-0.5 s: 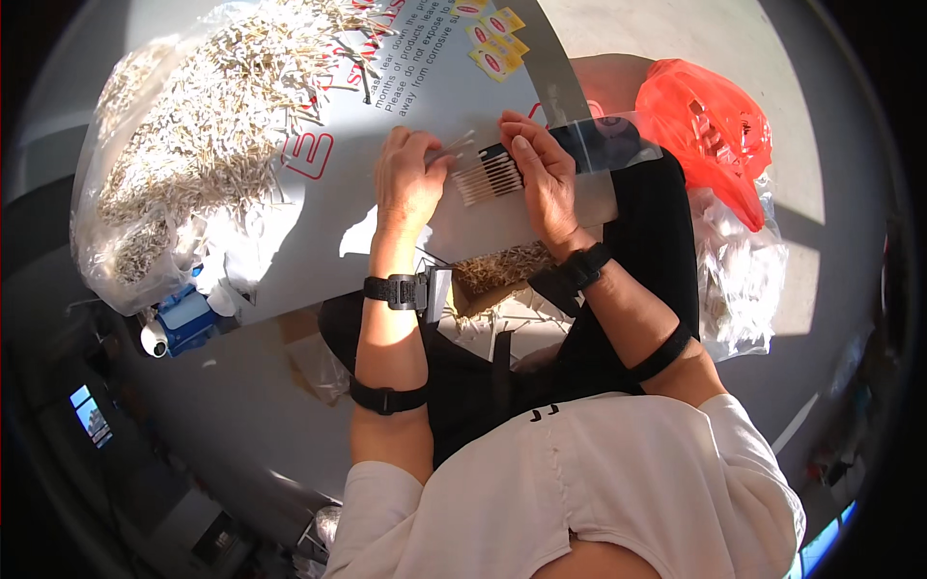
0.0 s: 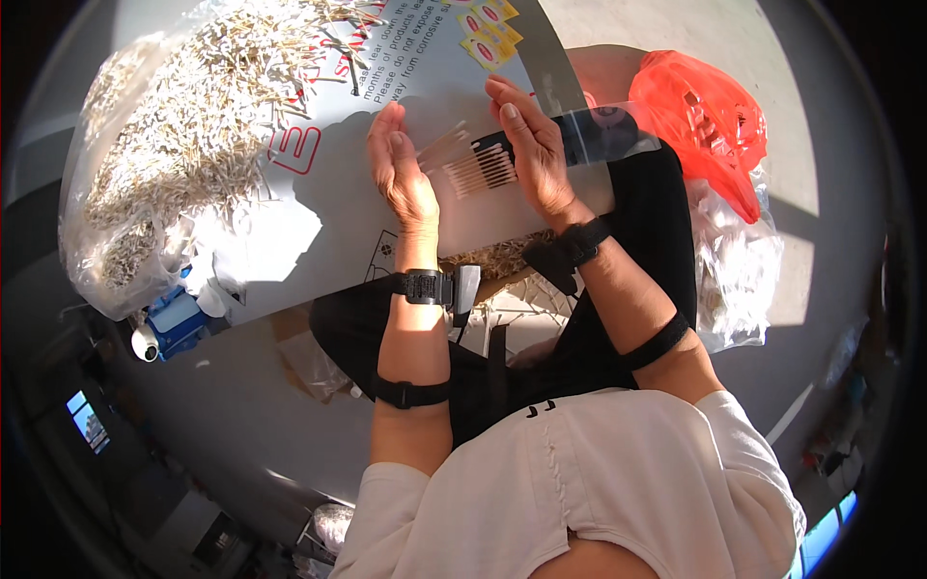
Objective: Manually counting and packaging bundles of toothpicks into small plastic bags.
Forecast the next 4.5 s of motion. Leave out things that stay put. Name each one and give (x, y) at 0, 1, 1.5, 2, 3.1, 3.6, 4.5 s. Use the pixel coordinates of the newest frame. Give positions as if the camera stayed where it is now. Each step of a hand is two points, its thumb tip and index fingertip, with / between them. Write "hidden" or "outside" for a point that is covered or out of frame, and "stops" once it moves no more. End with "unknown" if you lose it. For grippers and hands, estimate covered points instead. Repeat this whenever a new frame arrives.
bundle of white-tipped wooden sticks: (478, 168) (483, 169) (485, 156) (482, 160) (495, 157) stops
left hand: (394, 130)/(392, 107) (444, 123)/(442, 119) (429, 121)/(424, 94) (418, 124)/(418, 98) (521, 195)/(475, 135) unknown
right hand: (504, 108)/(489, 90) (523, 109)/(505, 94) (509, 110)/(494, 90) (501, 109)/(492, 90) (533, 166)/(533, 160) (527, 172)/(527, 169) (527, 159)/(523, 149)

